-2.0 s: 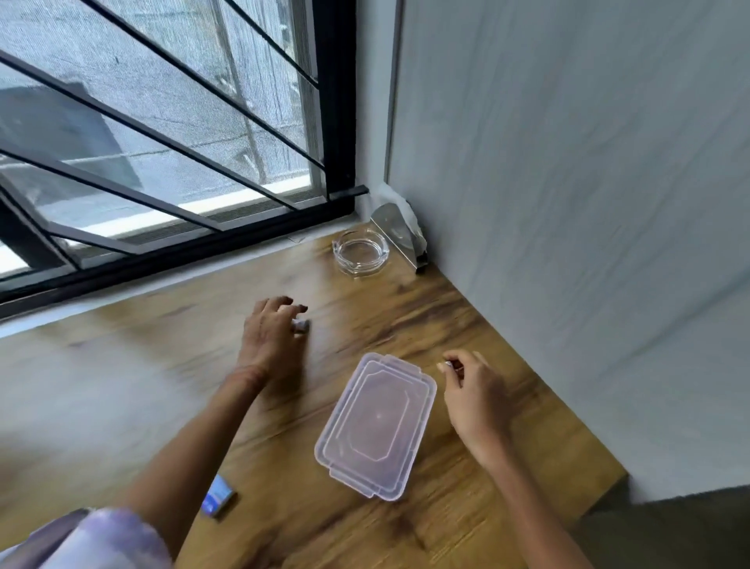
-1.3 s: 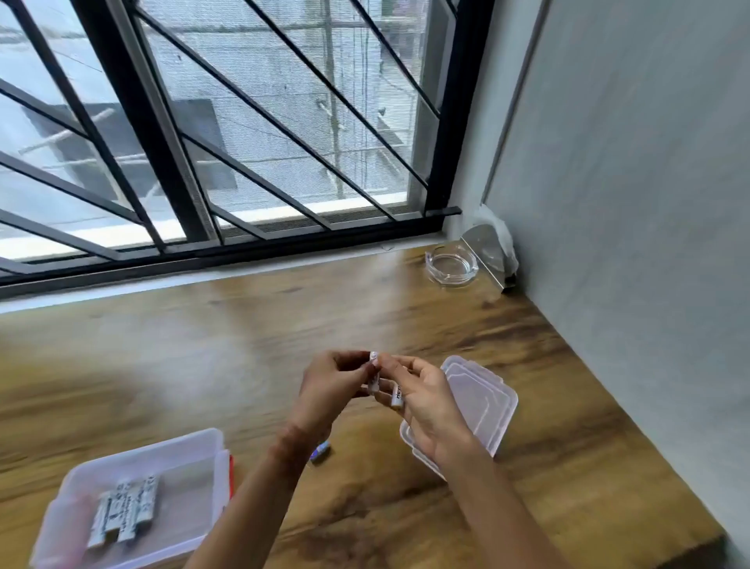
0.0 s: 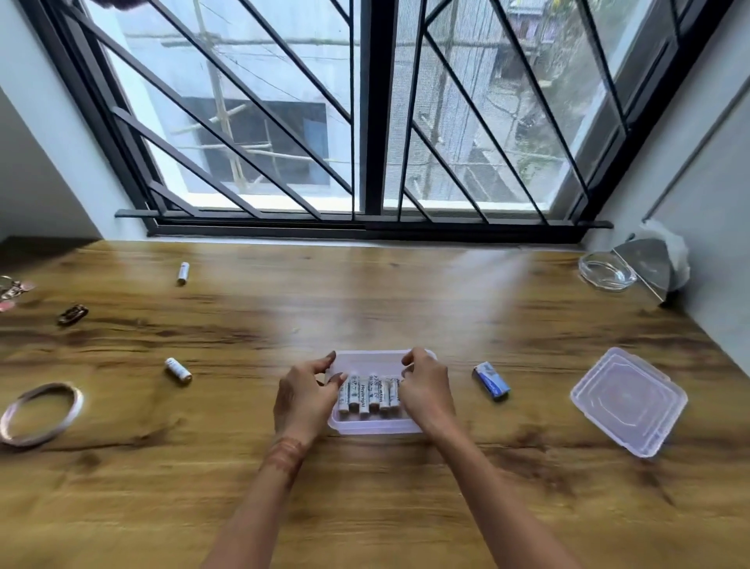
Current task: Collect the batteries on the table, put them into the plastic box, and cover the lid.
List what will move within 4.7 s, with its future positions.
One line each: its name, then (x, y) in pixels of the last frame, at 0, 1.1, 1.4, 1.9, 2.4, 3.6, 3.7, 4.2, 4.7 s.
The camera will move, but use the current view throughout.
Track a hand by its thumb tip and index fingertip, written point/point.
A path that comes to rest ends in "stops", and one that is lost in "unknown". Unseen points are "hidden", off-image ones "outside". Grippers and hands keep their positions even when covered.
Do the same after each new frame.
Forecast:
white AA battery: (178, 370) (178, 370) (184, 368) (174, 362) (190, 366) (367, 407) hidden hidden hidden
white AA battery: (183, 272) (183, 272) (183, 272) (185, 276) hidden (380, 377) (391, 373) hidden hidden
left hand: (347, 372)/(331, 348) (181, 382)/(146, 356) (200, 365)/(180, 345) (188, 364)/(175, 343) (204, 370)/(181, 349) (367, 385)/(383, 363) (374, 388)/(388, 370) (364, 380)/(365, 362) (256, 341)/(268, 335)
right hand: (410, 377)/(402, 364) (181, 317)/(182, 320) (162, 299)/(169, 278) (178, 281)/(186, 281) (205, 354)/(210, 343) (373, 377)/(372, 382) (386, 380)/(387, 383) (402, 379)/(394, 364) (275, 339)/(271, 339)

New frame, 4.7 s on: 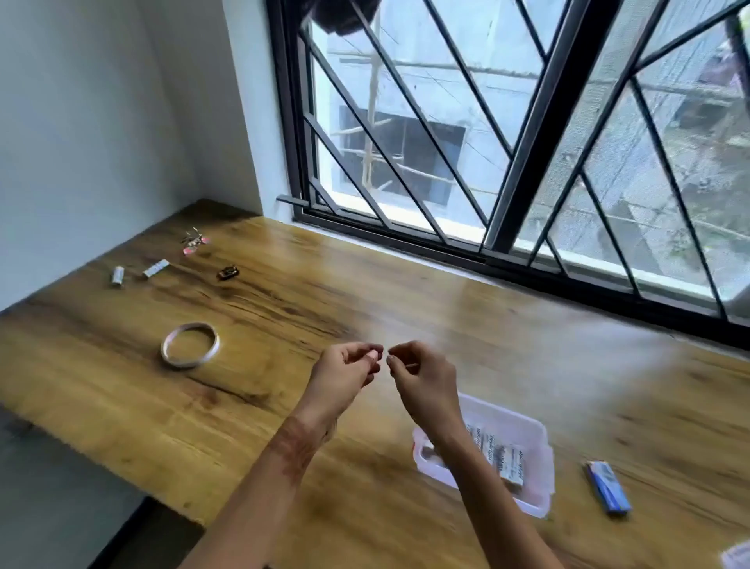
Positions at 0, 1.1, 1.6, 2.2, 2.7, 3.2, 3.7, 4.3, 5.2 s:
white AA battery: (117, 276) (127, 274) (151, 280) (279, 298) (459, 414) (456, 454) hidden hidden hidden
white AA battery: (155, 269) hidden (157, 269) (280, 294) (472, 415) (464, 450) hidden hidden hidden
clear plastic lid: (738, 557) (738, 557) (738, 557) (738, 557) (738, 557) (738, 557) (738, 557) (738, 557) (711, 465)
left hand: (373, 351)/(384, 348) (132, 275)/(124, 270) (150, 272)/(155, 275) (277, 299)/(286, 294) (427, 390)/(425, 383) (434, 416)/(428, 396) (435, 415)/(427, 396) (434, 415)/(429, 402) (430, 412)/(427, 395)
right hand: (390, 355)/(385, 354) (149, 261)/(159, 262) (160, 272)/(166, 273) (271, 304)/(275, 298) (464, 431)/(458, 417) (468, 467)/(458, 456) (514, 468)/(485, 457) (629, 476)/(635, 455) (676, 487)/(698, 479)

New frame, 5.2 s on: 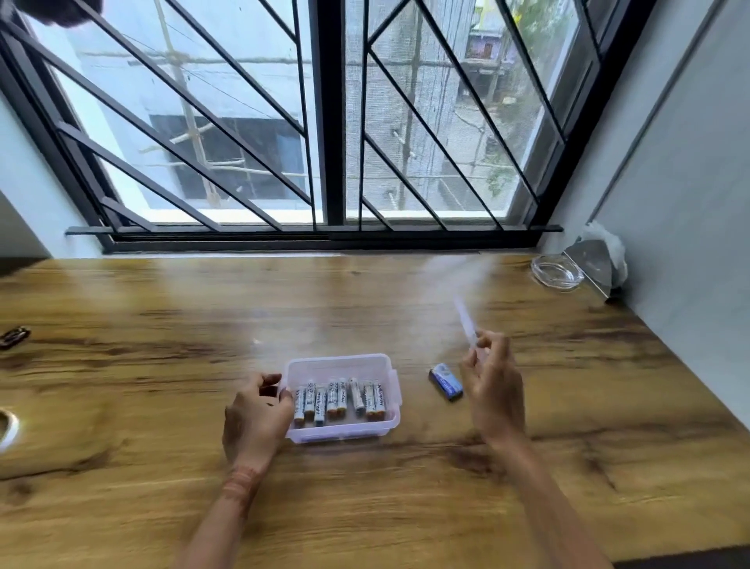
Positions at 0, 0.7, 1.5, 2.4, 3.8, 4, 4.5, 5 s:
clear plastic lid: (468, 327) (334, 392) (338, 391) (340, 388) (505, 353) (576, 346) (656, 329) (657, 330)
clear plastic box with red latches: (340, 399) (340, 399) (340, 399) (340, 399) (500, 364) (570, 357) (648, 336) (650, 336)
left hand: (285, 387)/(281, 373) (292, 386)/(274, 371) (307, 388)/(303, 397) (294, 382)/(286, 378) (465, 335)/(467, 331) (536, 327)/(542, 321) (619, 310)/(614, 297) (617, 310)/(618, 298)
right hand: (469, 355)/(478, 343) (379, 363)/(377, 362) (379, 364)/(383, 365) (383, 382)/(399, 361) (558, 373)/(543, 392) (610, 377)/(603, 373) (649, 350)/(682, 348) (646, 348)/(690, 353)

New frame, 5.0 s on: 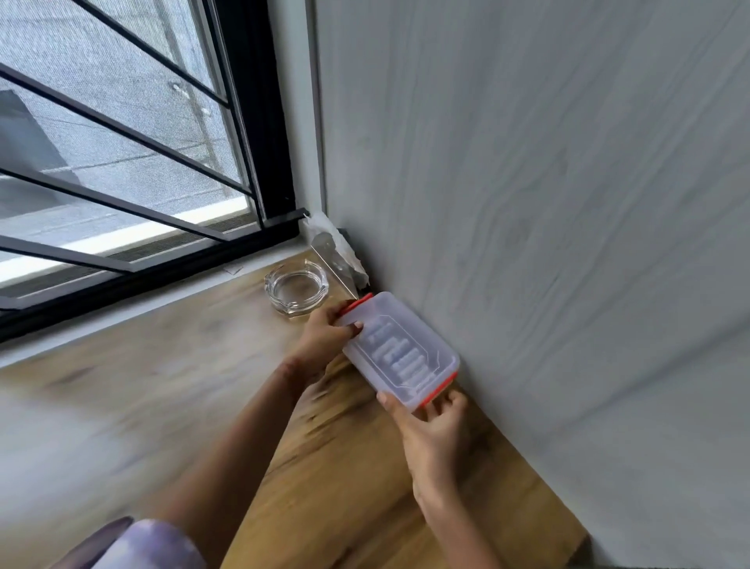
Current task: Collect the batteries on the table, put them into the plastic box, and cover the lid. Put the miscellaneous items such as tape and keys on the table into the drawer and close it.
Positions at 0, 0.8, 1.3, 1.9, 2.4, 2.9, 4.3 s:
clear plastic lid: (397, 348) (384, 342) stops
left hand: (358, 329)/(360, 307) (350, 319)/(328, 303) (212, 440)/(210, 415) unknown
right hand: (380, 395)/(431, 372) (361, 396)/(431, 363) (230, 467)/(317, 399) unknown

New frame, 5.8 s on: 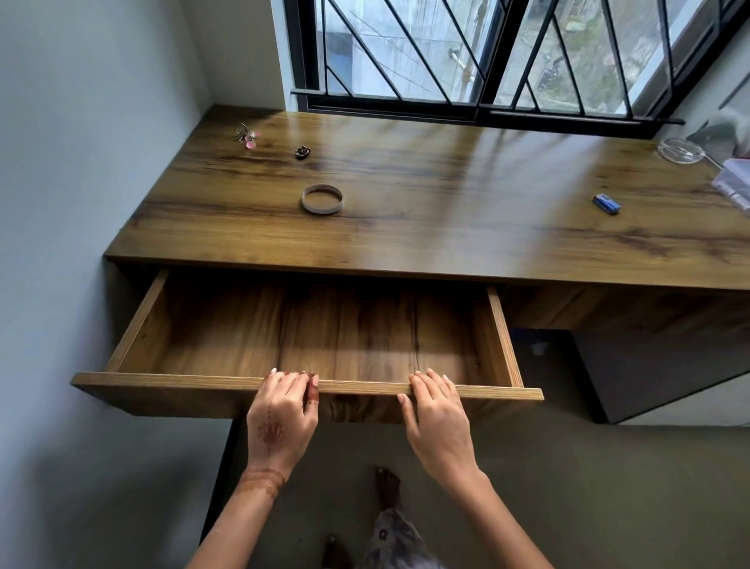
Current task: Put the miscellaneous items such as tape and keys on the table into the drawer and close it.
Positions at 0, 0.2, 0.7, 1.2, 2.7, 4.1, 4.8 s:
wooden drawer: (314, 350) (314, 349) (329, 337) stops
blue and white eraser: (606, 204) (606, 204) (606, 204) (606, 204) (471, 201) (439, 320) hidden
thin tape roll: (322, 199) (322, 199) (322, 199) (322, 199) (339, 212) (395, 335) hidden
left hand: (313, 382)/(306, 382) (315, 376)/(307, 386) (347, 323)/(344, 339) (447, 216)/(440, 230) (345, 231)/(339, 230) (392, 332)/(391, 323) (288, 213)/(287, 209)
right hand: (404, 396)/(411, 387) (403, 397)/(410, 389) (421, 327)/(428, 310) (553, 220)/(561, 210) (466, 212)/(468, 202) (432, 318)/(439, 318) (313, 201)/(318, 199)

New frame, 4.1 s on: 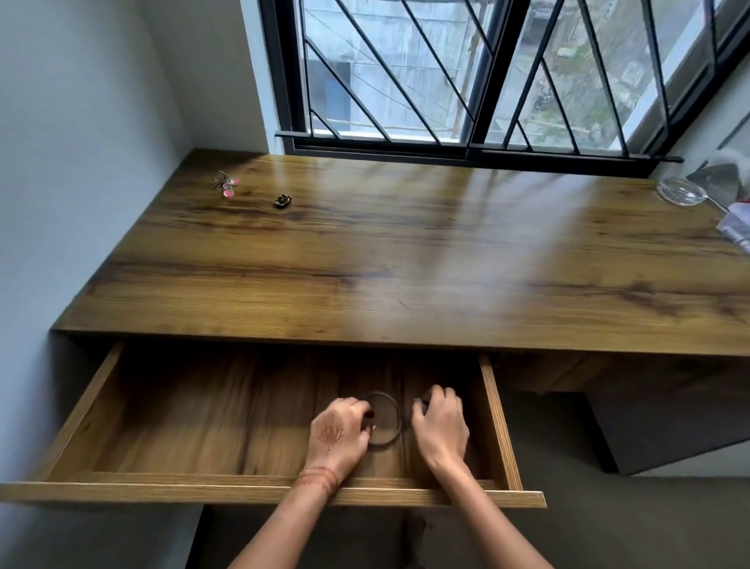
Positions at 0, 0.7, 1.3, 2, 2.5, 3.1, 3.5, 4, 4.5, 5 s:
wooden drawer: (281, 428) (281, 428) (281, 428) (281, 428) (281, 428) (281, 428) (281, 428) (281, 428) (303, 420) (302, 388)
blue and white eraser: (427, 401) hidden hidden hidden hidden (409, 415) (409, 415) (409, 415) (409, 415) hidden
thin tape roll: (377, 419) hidden hidden hidden hidden (362, 416) (362, 416) (362, 416) (362, 416) hidden
keys with pink charms: (225, 184) (225, 184) (225, 184) (230, 197) (228, 283) (229, 409) (236, 409) (237, 410) (237, 410) hidden
small black clip: (282, 201) (282, 201) (282, 201) (289, 206) (319, 268) (276, 420) (277, 422) (284, 417) (284, 417) hidden
left hand: (373, 415)/(373, 402) (258, 282)/(258, 277) (250, 201)/(215, 186) (239, 199)/(229, 199) (242, 270)/(236, 259) (233, 416)/(238, 399) (232, 429)/(233, 398) (224, 428)/(217, 422) (237, 421)/(231, 395) (279, 386)/(255, 321)
right hand: (420, 395)/(428, 393) (286, 268)/(292, 265) (275, 205)/(281, 195) (280, 204)/(284, 199) (307, 266)/(310, 257) (259, 427)/(268, 407) (272, 429)/(276, 413) (276, 427)/(287, 418) (255, 479)/(306, 404) (274, 389)/(322, 330)

